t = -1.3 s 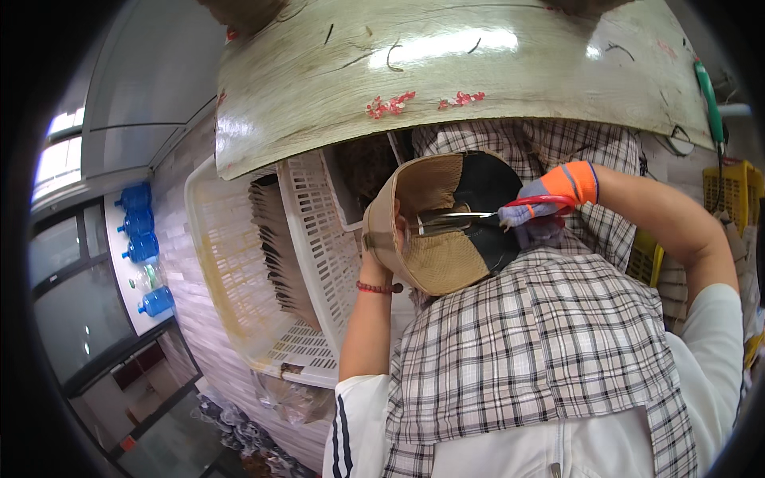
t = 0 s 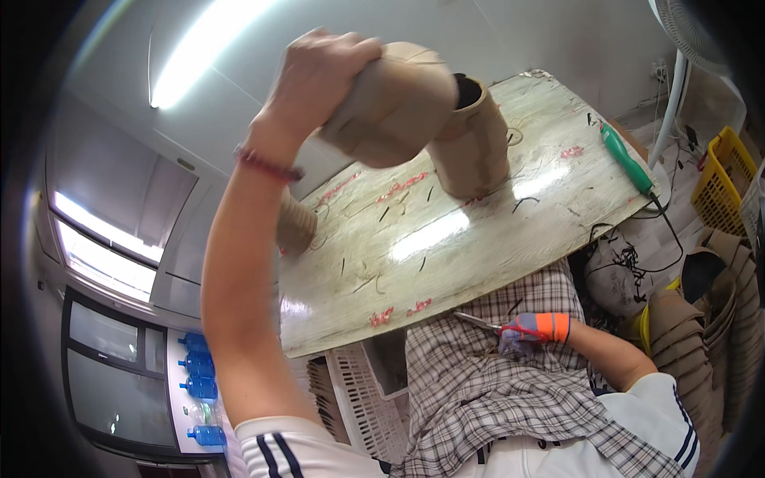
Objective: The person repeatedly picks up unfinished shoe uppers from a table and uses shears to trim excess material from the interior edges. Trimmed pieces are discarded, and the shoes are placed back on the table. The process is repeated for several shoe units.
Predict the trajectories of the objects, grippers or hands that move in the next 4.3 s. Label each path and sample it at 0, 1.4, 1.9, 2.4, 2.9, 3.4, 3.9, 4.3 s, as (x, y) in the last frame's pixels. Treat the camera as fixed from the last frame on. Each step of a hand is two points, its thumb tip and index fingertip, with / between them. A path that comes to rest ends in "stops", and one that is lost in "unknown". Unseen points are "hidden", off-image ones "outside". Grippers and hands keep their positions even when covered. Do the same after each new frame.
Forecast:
red-handled shears: (500, 327) (499, 318) (530, 281) (476, 341) (472, 353) stops
tan shoe upper: (388, 105) (468, 118) (468, 118) hidden hidden hidden hidden hidden
tan shoe upper: hidden (263, 199) (315, 294) (440, 373) stops
left hand: (359, 70)/(370, 64) (245, 192)/(238, 188) (248, 340)/(256, 315) (385, 393)/(398, 379) (408, 383)/(409, 374) (405, 386)/(409, 376) (414, 386)/(411, 376) (407, 386)/(411, 378)
right hand: (506, 340)/(502, 350) (504, 325)/(504, 343) (522, 312)/(517, 297) (490, 342)/(484, 329) (486, 353)/(481, 340) stops

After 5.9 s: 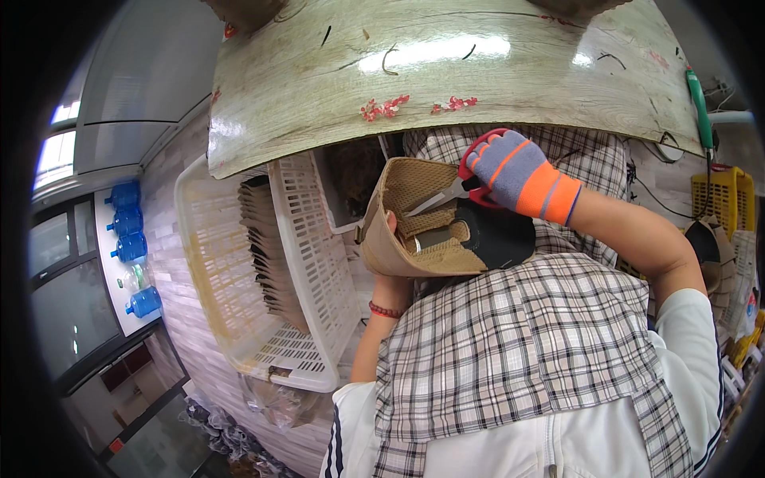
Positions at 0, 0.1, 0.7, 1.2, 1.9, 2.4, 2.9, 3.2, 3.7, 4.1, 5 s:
red-handled shears: (457, 189) (464, 182) (456, 227) (456, 220) (507, 217) (500, 223) (513, 225) (515, 221) (506, 225) (505, 221) (508, 229)
left hand: (385, 211)/(391, 192) (381, 210)/(387, 191) (396, 263)/(395, 249) (401, 262)/(400, 249) (397, 258)/(398, 244) (406, 264)/(408, 244) stops
right hand: (478, 188)/(474, 171) (485, 187)/(484, 169) (479, 229)/(472, 210) (480, 220)/(476, 202) (523, 223)/(522, 207) (519, 227)/(516, 201) (532, 231)/(529, 209) (533, 230)/(532, 208) (527, 231)/(522, 211) (529, 225)/(523, 206) (526, 230)/(523, 205)

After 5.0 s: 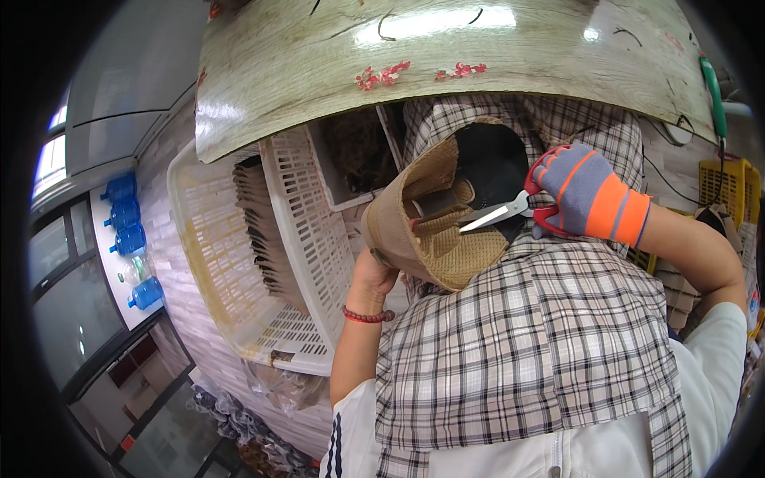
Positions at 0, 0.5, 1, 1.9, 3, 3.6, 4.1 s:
red-handled shears: (520, 207) (506, 196) (495, 198) (474, 209) (469, 187) (506, 173) (507, 185)
tan shoe upper: (445, 207) (444, 208) (438, 207) (431, 209) (425, 201) (441, 187) (447, 182)
left hand: (408, 239)/(409, 219) (412, 244)/(411, 222) (413, 244)/(413, 223) (407, 240)/(407, 221) (361, 188)/(366, 176) (393, 165)/(402, 145) (405, 171)/(399, 153)
right hand: (539, 208)/(536, 181) (525, 204)/(524, 178) (513, 237)/(527, 188) (486, 246)/(519, 209) (460, 211)/(512, 209) (518, 162)/(536, 212) (523, 205)/(535, 182)

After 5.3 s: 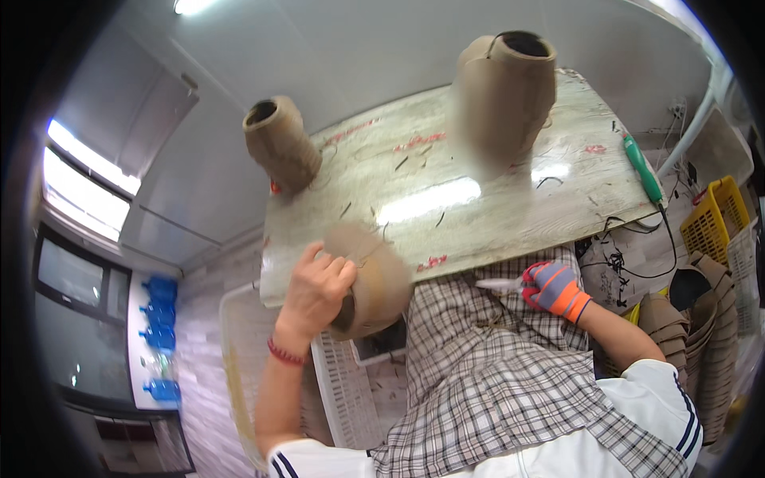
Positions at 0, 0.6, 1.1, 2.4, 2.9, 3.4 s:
red-handled shears: (516, 284) (513, 291) (515, 286) (474, 315) (479, 306) (471, 307)
tan shoe upper: (365, 282) (503, 88) (516, 83) hidden hidden hidden
tan shoe upper: (276, 135) (276, 135) (280, 133) (443, 344) stops
left hand: (333, 269)/(340, 263) (534, 38)/(538, 44) (309, 104)/(284, 86) (394, 362)/(399, 353) (399, 341)/(403, 329) (397, 340)/(399, 326)
right hand: (525, 294)/(529, 283) (522, 299)/(526, 287) (523, 294)/(528, 283) (489, 317)/(484, 300) (493, 307)/(490, 294) (486, 306)/(479, 293)

